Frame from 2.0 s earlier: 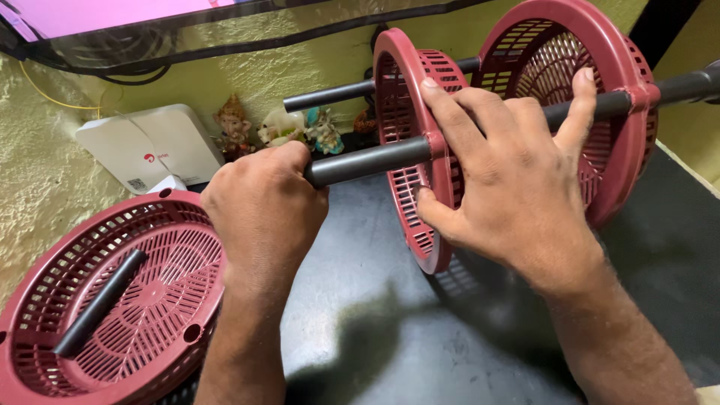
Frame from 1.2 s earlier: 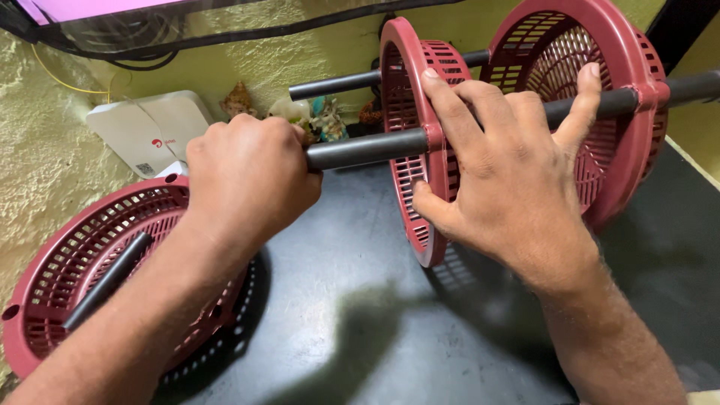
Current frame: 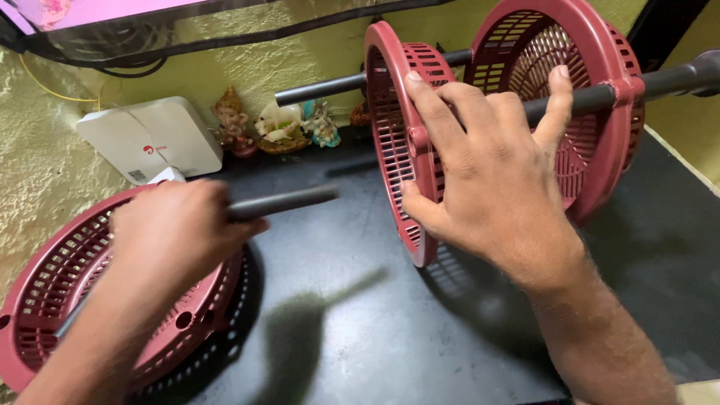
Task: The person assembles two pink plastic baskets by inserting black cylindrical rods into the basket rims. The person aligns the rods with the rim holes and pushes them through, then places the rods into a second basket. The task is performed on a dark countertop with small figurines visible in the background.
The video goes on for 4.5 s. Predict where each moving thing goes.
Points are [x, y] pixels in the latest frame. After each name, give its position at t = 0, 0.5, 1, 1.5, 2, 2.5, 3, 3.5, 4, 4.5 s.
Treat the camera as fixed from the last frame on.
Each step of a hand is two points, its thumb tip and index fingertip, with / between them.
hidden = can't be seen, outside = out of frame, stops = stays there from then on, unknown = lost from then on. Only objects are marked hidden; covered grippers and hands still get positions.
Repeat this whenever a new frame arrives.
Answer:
short black rod: [257, 207] [113, 274] stops
short black rod: [321, 89] [321, 89] [316, 79] [313, 37] [306, 43] [301, 54] [283, 63] [278, 79] [284, 94] [275, 141]
round pink plastic basket: [407, 146] [408, 146] [421, 148] [419, 146] [414, 162] [413, 173] [404, 177] [404, 179] [400, 166] [394, 155]
pink basket with black legs: [557, 107] [554, 105] [556, 99] [562, 110] [570, 117] [574, 120] [566, 123] [562, 126] [541, 116] [563, 131]
left hand: [263, 236]/[217, 238] [178, 270]/[120, 242] [386, 155]/[331, 95] [287, 103]/[223, 50] [298, 119]/[189, 29] [284, 117]/[183, 37] [285, 115]/[181, 39] [271, 111]/[201, 46] [195, 73]/[200, 58] [235, 79]/[241, 104]
right hand: [406, 187]/[413, 78] [402, 190]/[415, 82] [447, 224]/[460, 146] [450, 273]/[440, 222] [444, 231]/[434, 123] [442, 239]/[451, 162] [433, 262]/[441, 192] [432, 251]/[415, 140] [432, 241]/[395, 134] [420, 220]/[403, 199]

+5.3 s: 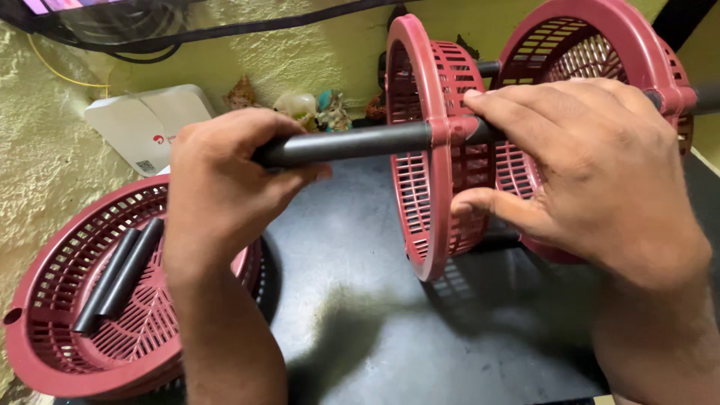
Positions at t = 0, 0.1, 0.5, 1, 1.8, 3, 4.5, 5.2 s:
short black rod: [342, 144] [338, 132] [352, 136] [366, 151] [355, 144] [333, 156] [388, 139] [312, 145]
round pink plastic basket: [439, 152] [436, 145] [446, 144] [446, 154] [432, 149] [422, 144] [468, 149] [445, 160]
pink basket with black legs: [591, 124] [593, 124] [608, 121] [598, 113] [595, 113] [578, 119] [632, 116] [601, 128]
left hand: [325, 168]/[300, 133] [310, 134]/[296, 114] [323, 94]/[299, 128] [316, 156]/[305, 166] [212, 98]/[260, 96] [213, 104]/[247, 91] [345, 114]/[340, 122] [269, 154]/[268, 157]
right hand: [454, 201]/[478, 94] [459, 191]/[479, 98] [438, 200]/[479, 93] [439, 190]/[476, 105] [422, 185]/[461, 104] [402, 197]/[434, 127] [467, 161]/[493, 99] [445, 164]/[464, 111]

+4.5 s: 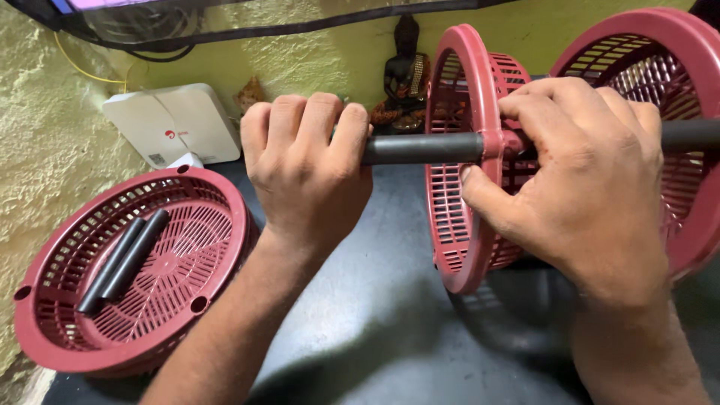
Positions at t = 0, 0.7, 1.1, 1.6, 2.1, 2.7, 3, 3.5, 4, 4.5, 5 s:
short black rod: [396, 149] [321, 150] [215, 212] [164, 247] stops
round pink plastic basket: [475, 163] [451, 172] [445, 173] [413, 174] [411, 177] [405, 178] [394, 184] [380, 187] [371, 192] [358, 189] [348, 183]
pink basket with black legs: [641, 141] [609, 150] [605, 152] [568, 141] [563, 139] [554, 136] [537, 138] [523, 139] [508, 140] [490, 138] [469, 136]
left hand: [355, 122]/[350, 129] [278, 156]/[278, 159] [224, 238]/[185, 229] [331, 241]/[286, 140] [473, 247]/[450, 157] [456, 256]/[412, 224] [444, 255]/[397, 233] [426, 250]/[386, 245] [409, 239]/[374, 235] [405, 254]/[380, 242] [408, 224]/[377, 224]
right hand: [474, 175]/[502, 115] [451, 176]/[473, 125] [437, 191]/[464, 135] [392, 249]/[417, 160] [458, 256]/[445, 186] [449, 270]/[494, 219] [430, 271]/[489, 233] [441, 292]/[487, 237] [417, 273]/[475, 228] [413, 277]/[470, 232] [391, 250]/[441, 205]

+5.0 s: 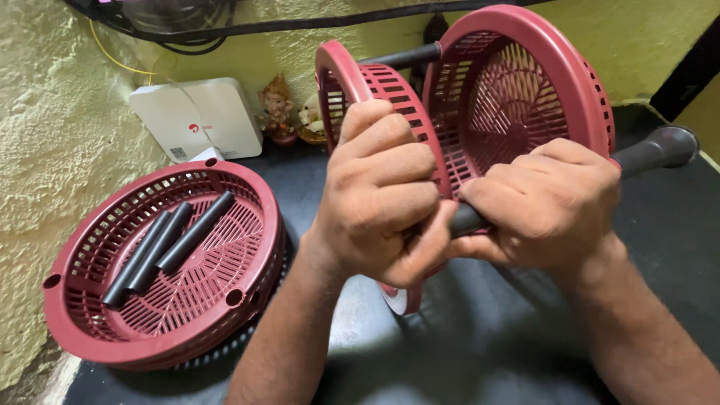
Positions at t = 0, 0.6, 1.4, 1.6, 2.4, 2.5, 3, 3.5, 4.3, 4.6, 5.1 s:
round pink plastic basket: [388, 169] [376, 189] [389, 162] [397, 184] [404, 215] [394, 201] [422, 199] [410, 188] [393, 162] [396, 172] [399, 216]
pink basket with black legs: [518, 124] [512, 139] [533, 128] [533, 144] [546, 169] [531, 157] [555, 138] [552, 134] [535, 121] [552, 132] [564, 159]
left hand: [452, 212]/[421, 211] [341, 86]/[290, 36] [383, 112]/[353, 44] [347, 87]/[320, 47] [413, 136]/[385, 56] [406, 121]/[385, 103] [477, 221]/[442, 206] [499, 272]/[444, 236] [461, 228]/[420, 214] [468, 233]/[416, 221] [326, 71]/[305, 38]
right hand: [428, 238]/[481, 194] [435, 326]/[438, 288] [438, 253]/[444, 200] [498, 200]/[525, 138] [509, 210]/[518, 157] [493, 199]/[502, 151] [469, 265]/[503, 205] [478, 195]/[490, 208] [506, 246]/[520, 193] [493, 237]/[521, 208] [468, 347]/[504, 287]

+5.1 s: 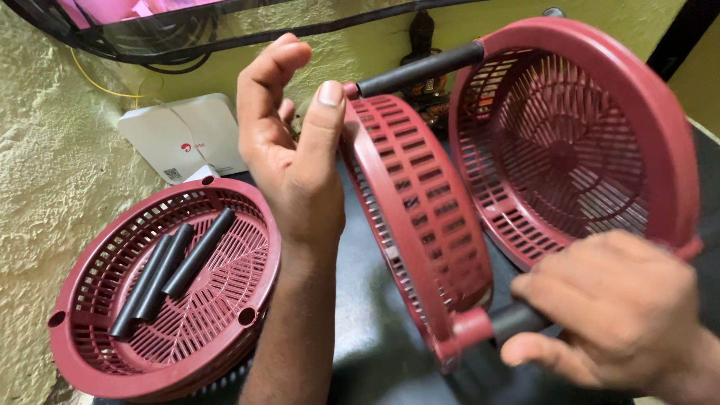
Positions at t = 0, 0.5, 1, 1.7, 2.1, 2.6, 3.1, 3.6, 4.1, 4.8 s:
round pink plastic basket: [414, 225] [412, 224] [462, 259] [474, 266] [444, 246] [437, 223] [401, 176] [394, 179] [429, 164] [426, 201]
pink basket with black legs: [571, 152] [535, 141] [572, 149] [592, 158] [581, 152] [582, 140] [575, 151] [571, 151] [591, 154] [577, 156]
left hand: [329, 89]/[305, 59] [344, 102]/[327, 68] [413, 140]/[418, 132] [388, 155]/[395, 167] [331, 89]/[329, 94] [348, 108]/[351, 90] [390, 126]/[330, 54] [357, 111]/[321, 57] [414, 140]/[384, 65] [388, 124]/[394, 102]
right hand: [497, 349]/[525, 285] [478, 338]/[483, 302] [542, 329]/[530, 302] [562, 153]/[552, 187] [522, 231]/[554, 242] [537, 333]/[519, 260] [452, 322]/[438, 290] [450, 327]/[466, 296] [537, 159]/[596, 21] [522, 185]/[530, 76]

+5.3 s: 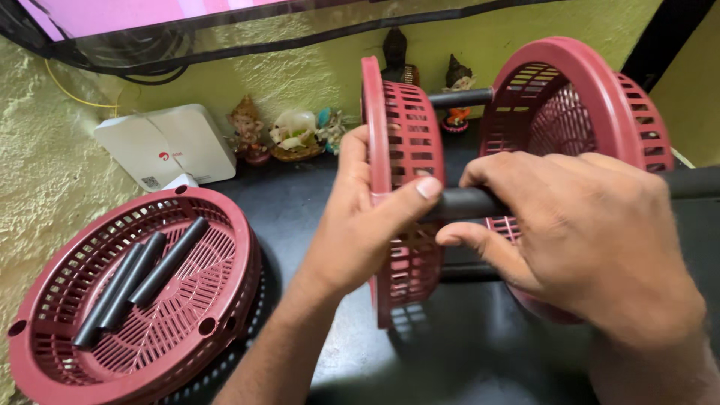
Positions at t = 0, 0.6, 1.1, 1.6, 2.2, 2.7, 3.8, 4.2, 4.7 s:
round pink plastic basket: [403, 191] [362, 192] [292, 200] [55, 239] [111, 294] stops
pink basket with black legs: [574, 169] [592, 165] [529, 219] [520, 186] [588, 169] [411, 142] [447, 216] [453, 199] [478, 222]
left hand: [427, 180]/[402, 131] [354, 150]/[354, 119] [360, 282]/[353, 171] [157, 316]/[148, 234] [360, 353]/[344, 220] [439, 353]/[427, 181] [418, 182]/[377, 84] [338, 126]/[305, 111] [365, 212]/[308, 157]
right hand: [449, 236]/[480, 180] [480, 220]/[496, 168] [509, 204]/[505, 175] [513, 202]/[516, 168] [462, 241]/[476, 177] [353, 324]/[340, 286] [413, 276]/[430, 111] [456, 215]/[440, 95] [495, 218]/[482, 111]

